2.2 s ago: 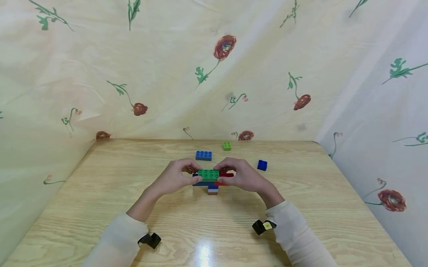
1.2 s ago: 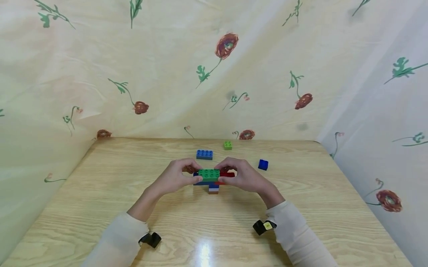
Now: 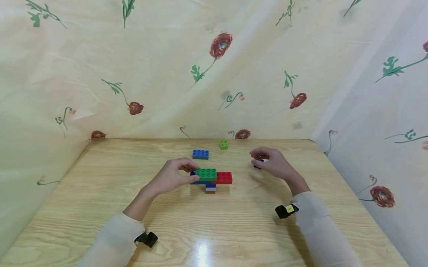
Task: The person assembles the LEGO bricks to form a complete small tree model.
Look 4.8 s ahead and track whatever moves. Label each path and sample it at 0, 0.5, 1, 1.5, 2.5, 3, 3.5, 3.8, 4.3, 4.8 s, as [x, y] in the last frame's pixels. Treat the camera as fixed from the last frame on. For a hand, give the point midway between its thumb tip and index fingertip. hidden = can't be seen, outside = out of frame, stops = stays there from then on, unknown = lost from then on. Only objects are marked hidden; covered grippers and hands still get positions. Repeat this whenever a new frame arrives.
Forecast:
small dark blue square brick: [258, 163] [258, 163] [258, 163] [255, 163] [227, 170] [222, 173] stops
right hand: [258, 158] [271, 161] [269, 162] [266, 163] [238, 170] [233, 173] stops

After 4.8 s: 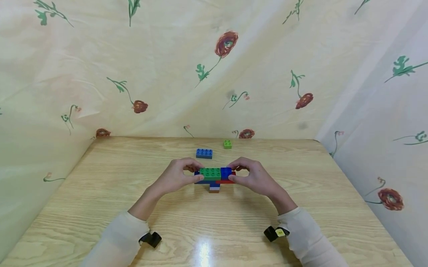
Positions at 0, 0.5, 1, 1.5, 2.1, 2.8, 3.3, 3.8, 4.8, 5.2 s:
left hand: [211, 173] [211, 174] [210, 174] [211, 174] [211, 173] [202, 150] [201, 149] [205, 152] stops

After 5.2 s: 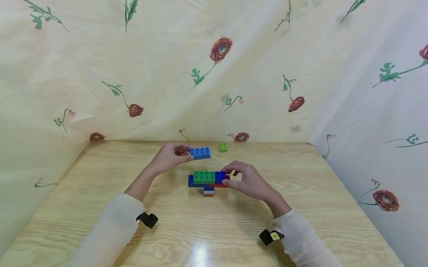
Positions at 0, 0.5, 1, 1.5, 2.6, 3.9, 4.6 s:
light blue rectangular brick: [200, 153] [210, 164] [211, 171] stops
left hand: [201, 154] [209, 164] [209, 171] stops

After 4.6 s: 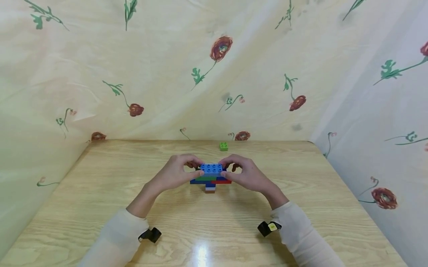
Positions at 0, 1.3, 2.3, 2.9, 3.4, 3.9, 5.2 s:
small lime green brick: [223, 146] [223, 146] [222, 146] [223, 145] [223, 144] [221, 149] [208, 165]
right hand: [227, 169] [240, 146] [232, 146] [233, 144] [234, 145] [232, 150] [221, 167]

